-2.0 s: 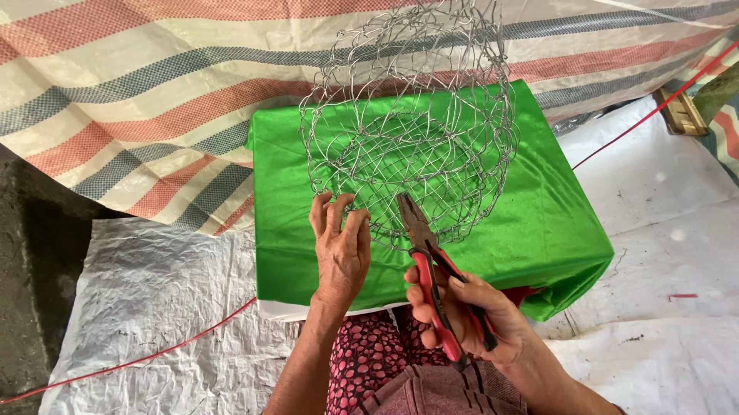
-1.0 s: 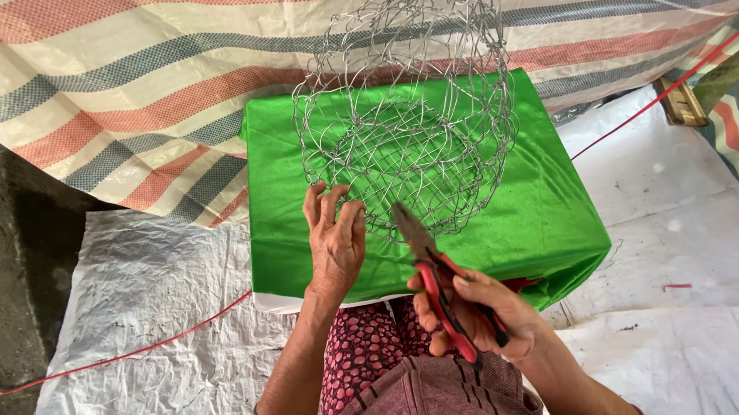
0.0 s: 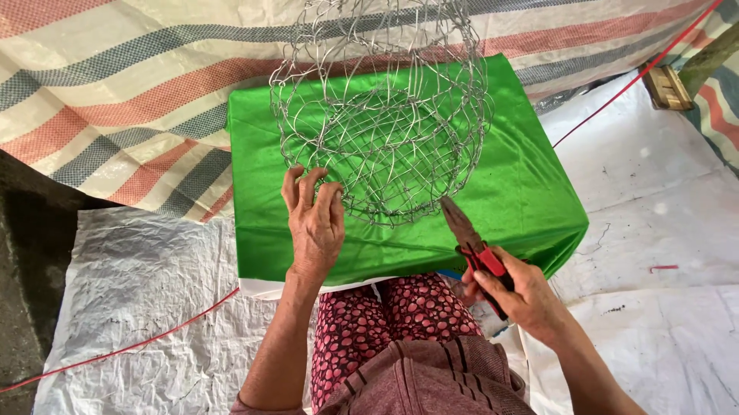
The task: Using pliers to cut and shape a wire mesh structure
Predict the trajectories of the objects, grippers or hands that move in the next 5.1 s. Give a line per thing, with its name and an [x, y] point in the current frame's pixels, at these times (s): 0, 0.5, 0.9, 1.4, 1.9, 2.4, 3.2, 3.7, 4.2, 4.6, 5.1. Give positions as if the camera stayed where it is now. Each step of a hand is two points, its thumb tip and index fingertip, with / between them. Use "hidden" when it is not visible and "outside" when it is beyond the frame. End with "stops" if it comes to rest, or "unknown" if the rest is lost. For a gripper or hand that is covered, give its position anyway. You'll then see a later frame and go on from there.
red and black handled pliers: [473, 250] [476, 226] [472, 202] [470, 201] [456, 193] [456, 186] [443, 187] [447, 186] [450, 182] [448, 182] [441, 181]
left hand: [332, 190]/[340, 192] [337, 190]/[344, 189] [338, 187]/[345, 185] [443, 263]/[446, 267] [443, 243]/[448, 270] [434, 238]/[438, 263] [411, 231]/[408, 261] [418, 240]/[395, 264] [409, 257]/[405, 288] [387, 211]/[383, 226] [406, 239]/[395, 226]
right hand: [476, 278]/[466, 272] [480, 245]/[462, 243] [474, 222]/[452, 219] [473, 225]/[454, 215] [459, 214]/[438, 207] [458, 206]/[436, 198] [433, 207]/[409, 205] [436, 203]/[415, 204] [437, 202]/[422, 205] [433, 201]/[420, 206] [429, 199]/[408, 198]

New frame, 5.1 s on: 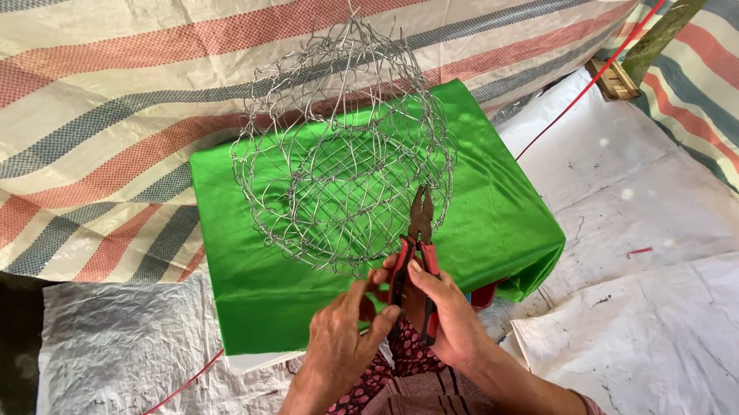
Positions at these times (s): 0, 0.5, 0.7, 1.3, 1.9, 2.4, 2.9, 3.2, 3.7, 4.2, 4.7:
red and black handled pliers: [418, 244] [411, 242] [411, 238] [419, 236] [417, 233] [418, 233] [423, 238] [429, 237] [438, 231] [434, 234] [429, 238]
left hand: [392, 308]/[379, 290] [421, 326]/[374, 268] [413, 322]/[379, 273] [428, 325]/[383, 274] [418, 318]/[380, 270] [419, 317]/[379, 270] [391, 296]/[408, 290] [409, 301]/[418, 288] [427, 294]/[430, 273] [414, 298]/[416, 275] [407, 291]/[422, 279]
right hand: [408, 265]/[388, 264] [406, 259]/[369, 265] [422, 283]/[366, 267] [450, 288]/[371, 265] [438, 280]/[372, 265] [437, 282]/[373, 268] [456, 285]/[382, 272] [475, 281]/[390, 272] [485, 275]/[406, 272] [477, 281]/[402, 275] [462, 274]/[383, 270]

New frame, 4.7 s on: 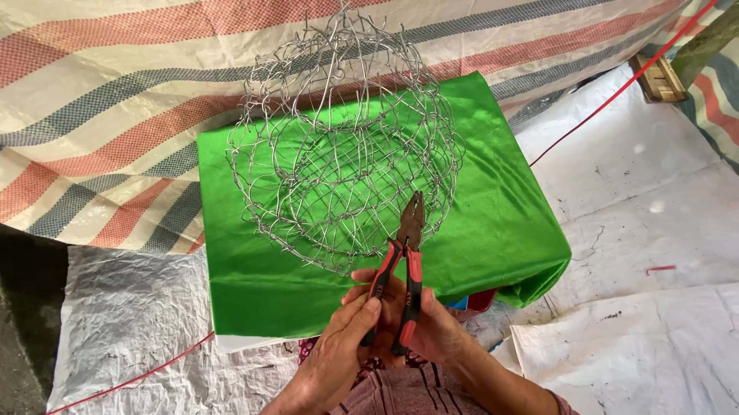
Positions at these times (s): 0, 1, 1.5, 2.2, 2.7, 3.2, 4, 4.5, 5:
red and black handled pliers: [405, 249] [399, 248] [401, 248] [404, 248] [407, 251] [414, 267] [427, 270] [423, 265] [425, 258]
left hand: [376, 300]/[397, 288] [364, 300]/[392, 301] [368, 290]/[414, 295] [365, 284]/[408, 287] [397, 300]/[426, 300] [403, 315]/[412, 296] [421, 316]/[441, 312] [411, 304]/[433, 334] [411, 300]/[432, 319]
right hand: [427, 293]/[355, 276] [415, 287]/[351, 283] [419, 295]/[361, 283] [420, 294]/[366, 283] [422, 306]/[354, 286] [409, 305]/[374, 302] [427, 298]/[399, 300] [428, 289]/[401, 288] [427, 287]/[394, 281]

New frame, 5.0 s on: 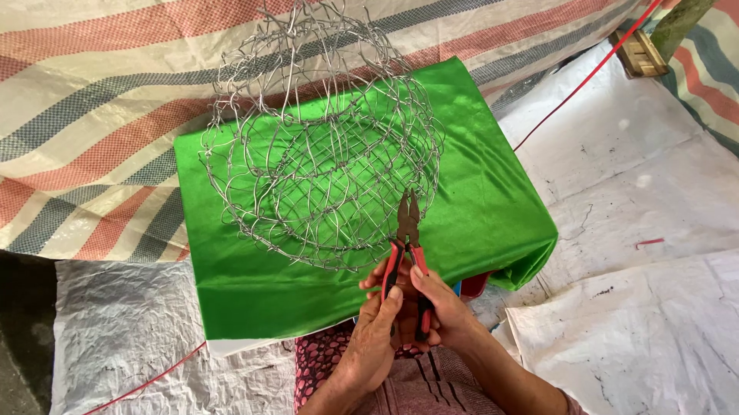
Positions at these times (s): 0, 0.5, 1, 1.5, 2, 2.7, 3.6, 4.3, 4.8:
red and black handled pliers: [408, 246] [404, 244] [405, 251] [402, 252] [401, 251] [409, 250] [409, 240] stops
left hand: [397, 289]/[419, 306] [389, 283]/[407, 268] [385, 293]/[428, 296] [381, 292]/[407, 279] [376, 291]/[386, 266] [391, 309]/[382, 342] [365, 287]/[364, 304] [368, 177]/[386, 164] [358, 187]/[384, 166]
right hand: [409, 273]/[378, 270] [395, 277]/[372, 279] [407, 285]/[364, 278] [394, 286]/[369, 286] [385, 284]/[369, 293] [396, 284]/[371, 283] [396, 262]/[372, 263] [410, 263]/[381, 253] [405, 268]/[377, 259]

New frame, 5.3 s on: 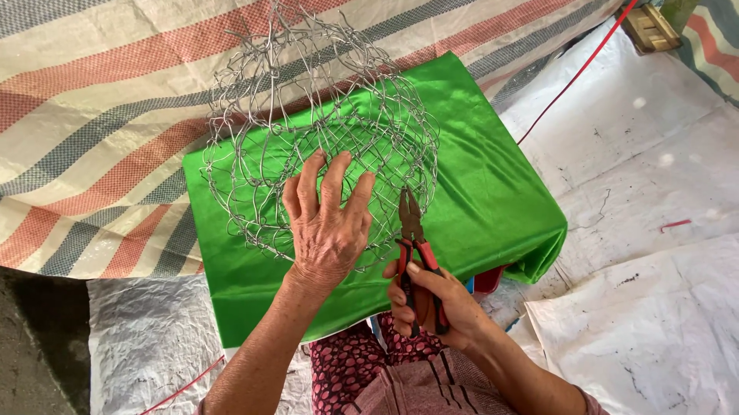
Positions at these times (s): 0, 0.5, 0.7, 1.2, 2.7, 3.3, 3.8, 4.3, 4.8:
red and black handled pliers: [413, 243] [414, 244] [409, 247] [414, 244] [418, 254] [407, 239] [414, 232] [424, 252] [357, 277]
left hand: [347, 198]/[369, 177] [348, 198]/[369, 178] [350, 198]/[368, 177] [353, 176]/[371, 173] [350, 180]/[369, 175] [356, 181]/[368, 174] [349, 185]/[370, 175] [369, 263]/[362, 248] [374, 350]/[393, 338]
right hand: [407, 265]/[386, 274] [414, 271]/[391, 277] [409, 277]/[373, 267] [407, 269]/[386, 270] [423, 282]/[389, 287] [410, 267]/[383, 274] [427, 247]/[407, 266] [423, 287]/[400, 287] [350, 310]/[337, 301]

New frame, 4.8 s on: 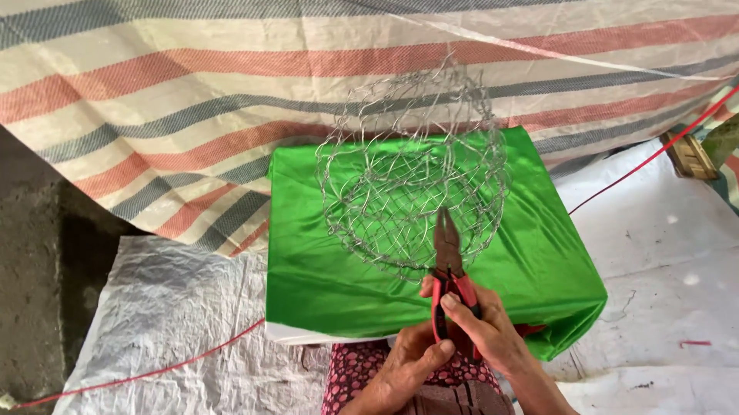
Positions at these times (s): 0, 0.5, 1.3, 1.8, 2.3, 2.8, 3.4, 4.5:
red and black handled pliers: [449, 277] [390, 294] [328, 288] [333, 266] [360, 286] [377, 277] [378, 270] [395, 264]
left hand: [452, 343]/[465, 340] [410, 340]/[408, 348] [333, 319]/[346, 305] [338, 297]/[350, 298] [366, 324]/[377, 314] [374, 314]/[390, 296] [368, 305]/[380, 287] [346, 243]/[340, 236]
right hand: [444, 299]/[424, 293] [384, 317]/[372, 312] [366, 311]/[354, 288] [362, 315]/[357, 320] [394, 320]/[399, 329] [404, 312]/[384, 311] [399, 313]/[390, 317] [411, 305]/[387, 296]

